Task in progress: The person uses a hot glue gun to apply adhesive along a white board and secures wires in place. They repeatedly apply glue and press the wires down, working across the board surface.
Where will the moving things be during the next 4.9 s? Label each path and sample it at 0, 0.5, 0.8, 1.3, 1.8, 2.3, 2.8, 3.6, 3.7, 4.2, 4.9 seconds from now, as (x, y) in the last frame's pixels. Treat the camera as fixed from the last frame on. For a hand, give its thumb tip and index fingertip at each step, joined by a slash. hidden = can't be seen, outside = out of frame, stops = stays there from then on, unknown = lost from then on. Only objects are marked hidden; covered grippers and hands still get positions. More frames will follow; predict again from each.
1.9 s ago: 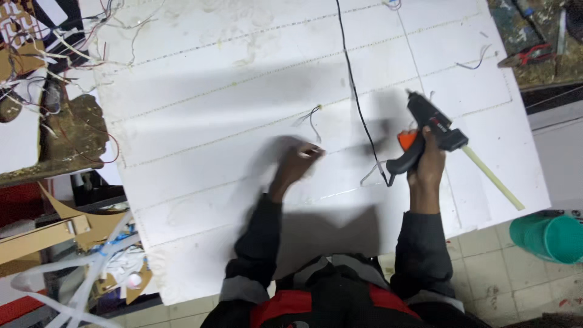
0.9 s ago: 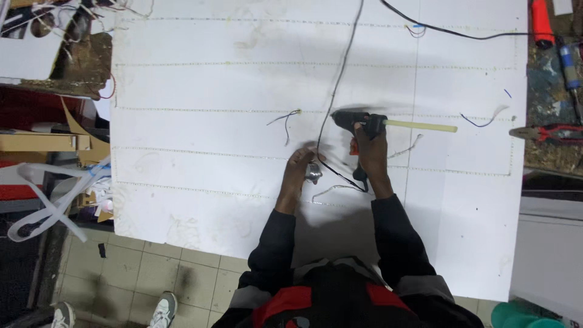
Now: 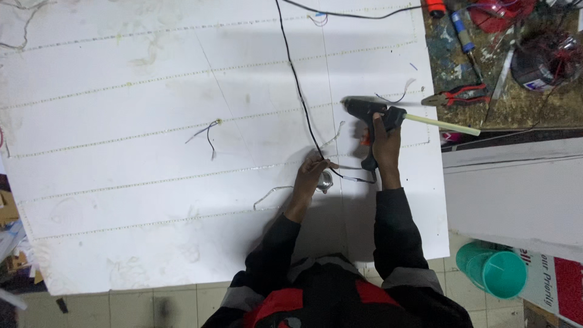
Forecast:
black hot glue gun with orange trigger: (373, 112) (359, 113) (354, 109) (438, 128) (445, 135) (423, 115) (416, 111) (450, 140) (457, 145) (456, 165) (449, 173)
short blue and white wire: (396, 99) (396, 99) (396, 99) (396, 99) (396, 98) (358, 20) stops
red and black pliers: (455, 96) (455, 96) (455, 96) (455, 96) (455, 96) (455, 96) (455, 96) (455, 96) (455, 96) (464, 95) (533, 105)
left hand: (332, 163)/(329, 163) (329, 166)/(331, 168) (322, 168)/(323, 169) (372, 170)/(357, 176) (395, 105)/(395, 105) (366, 90)/(364, 89) (367, 152)/(371, 144) (384, 141)/(384, 133) (405, 129)/(404, 121) (460, 100)/(454, 98) (533, 104)/(538, 101)
right hand: (373, 113)/(375, 120) (361, 115)/(359, 122) (352, 110)/(355, 113) (446, 134)/(433, 138) (452, 138)/(444, 140) (426, 117)/(421, 128) (421, 113)/(417, 116) (457, 141)/(444, 146) (457, 155)/(445, 155) (456, 170)/(449, 169) (446, 175)/(438, 174)

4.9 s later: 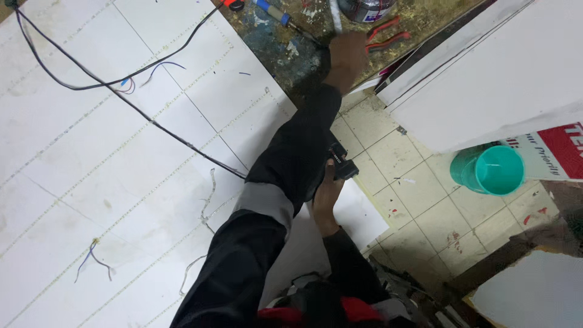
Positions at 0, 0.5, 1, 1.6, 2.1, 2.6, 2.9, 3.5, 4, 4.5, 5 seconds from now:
black hot glue gun with orange trigger: (337, 157) (333, 138) (304, 119) (283, 109) (321, 158) (323, 150) (316, 147) (307, 165) (303, 172) (253, 210) (240, 213)
loose bent piece of LED strip: (205, 223) (205, 223) (205, 223) (205, 223) (205, 223) (205, 223) (205, 223) (205, 223) (205, 223) (206, 265) (212, 314)
left hand: (366, 49)/(369, 41) (247, 165)/(250, 154) (280, 232)/(280, 230) (266, 237)/(267, 235) (284, 209)/(289, 199) (284, 261)/(291, 253) (271, 260)/(279, 252) (266, 271)/(271, 259) (233, 264)/(232, 253) (238, 285)/(239, 287) (243, 303)/(238, 307)
right hand: (331, 164)/(331, 160) (332, 150)/(338, 148) (302, 127)/(317, 115) (288, 115)/(282, 120) (318, 164)/(316, 167) (323, 151)/(322, 155) (316, 150)/(321, 152) (302, 161)/(305, 166) (290, 168)/(304, 170) (255, 214)/(259, 210) (237, 215)/(245, 216)

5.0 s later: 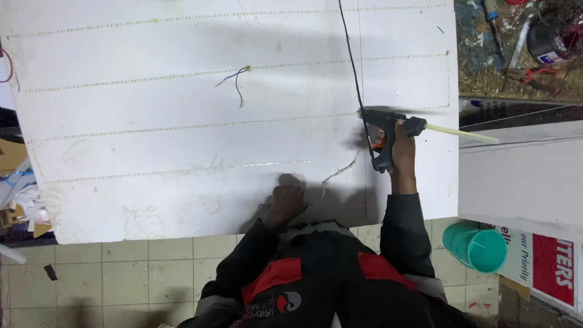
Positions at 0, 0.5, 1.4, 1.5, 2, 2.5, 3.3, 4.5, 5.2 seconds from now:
black hot glue gun with orange trigger: (392, 123) (390, 128) (345, 117) (344, 116) (348, 106) (286, 116) (264, 131) (177, 130) (92, 134)
left hand: (305, 204)/(297, 205) (304, 200)/(299, 201) (303, 188)/(294, 190) (301, 190)/(292, 191) (306, 185)/(294, 192) (290, 193)/(281, 198) (207, 187)/(203, 189) (171, 195)/(165, 185) (11, 172)/(9, 171)
right hand: (395, 121)/(387, 129) (393, 122)/(386, 130) (343, 118)/(346, 127) (340, 117)/(345, 126) (351, 111)/(356, 113) (286, 126)/(292, 125) (266, 137)/(273, 139) (177, 135)/(191, 135) (91, 143)/(101, 142)

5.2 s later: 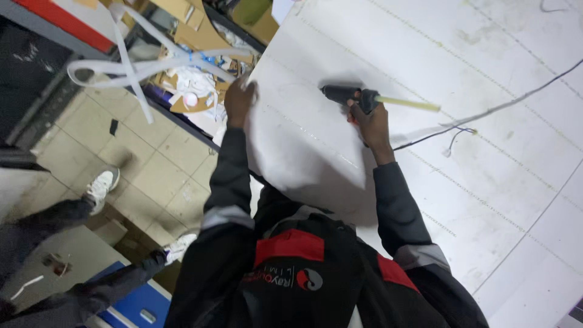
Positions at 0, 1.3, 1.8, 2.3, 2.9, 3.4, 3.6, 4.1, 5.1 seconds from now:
black hot glue gun with orange trigger: (351, 97) (329, 80) (285, 59) (282, 54) (298, 54) (306, 59) (306, 63) (271, 89) (285, 109)
left hand: (261, 74)/(250, 68) (253, 89)/(244, 87) (247, 87)/(242, 89) (247, 87)/(241, 87) (248, 88)/(242, 87) (247, 92)/(240, 88) (246, 93)/(241, 89) (242, 86)/(241, 89) (243, 95)/(242, 101)
right hand: (345, 102)/(348, 106) (326, 81)/(335, 90) (282, 66)/(290, 57) (279, 60)/(285, 61) (297, 57)/(309, 59) (300, 63)/(316, 67) (301, 65)/(312, 75) (272, 94)/(277, 95) (283, 114)/(297, 119)

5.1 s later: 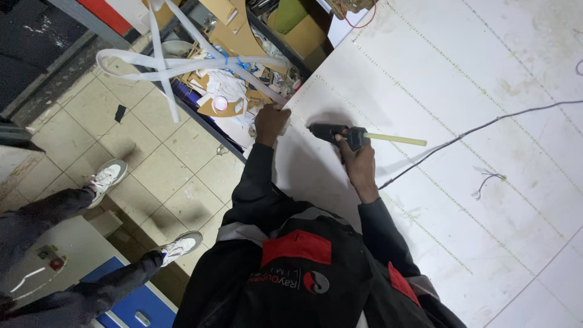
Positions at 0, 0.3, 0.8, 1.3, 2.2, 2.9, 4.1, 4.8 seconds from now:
black hot glue gun with orange trigger: (337, 135) (339, 134) (338, 134) (341, 134) (375, 178) (400, 186) (426, 228) (443, 249)
left hand: (292, 113)/(288, 117) (294, 114)/(289, 113) (293, 112)/(284, 110) (294, 113)/(285, 111) (282, 131)/(266, 129) (281, 133)/(264, 130) (284, 134)/(261, 131) (390, 225)/(382, 214)
right hand: (335, 140)/(345, 146) (334, 140)/(343, 148) (336, 140)/(344, 150) (340, 139)/(349, 148) (376, 184)/(369, 193) (396, 195)/(392, 203) (428, 236)/(426, 243) (440, 261)/(431, 270)

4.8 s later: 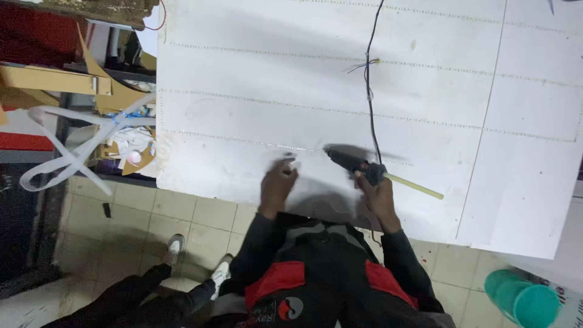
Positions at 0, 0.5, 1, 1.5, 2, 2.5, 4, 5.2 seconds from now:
black hot glue gun with orange trigger: (356, 164) (356, 160) (353, 168) (444, 159) (436, 149) (435, 136) (527, 166) (555, 166)
left hand: (298, 173)/(294, 166) (315, 178)/(306, 152) (316, 178)/(309, 154) (391, 188)/(381, 175) (360, 164)/(359, 169) (354, 171)/(354, 174) (374, 188)/(378, 187) (407, 197)/(404, 198)
right hand: (359, 176)/(357, 189) (359, 168)/(359, 176) (355, 178)/(359, 183) (451, 170)/(433, 172) (433, 158)/(434, 163) (436, 141)/(437, 144) (531, 170)/(524, 174) (558, 168)/(552, 171)

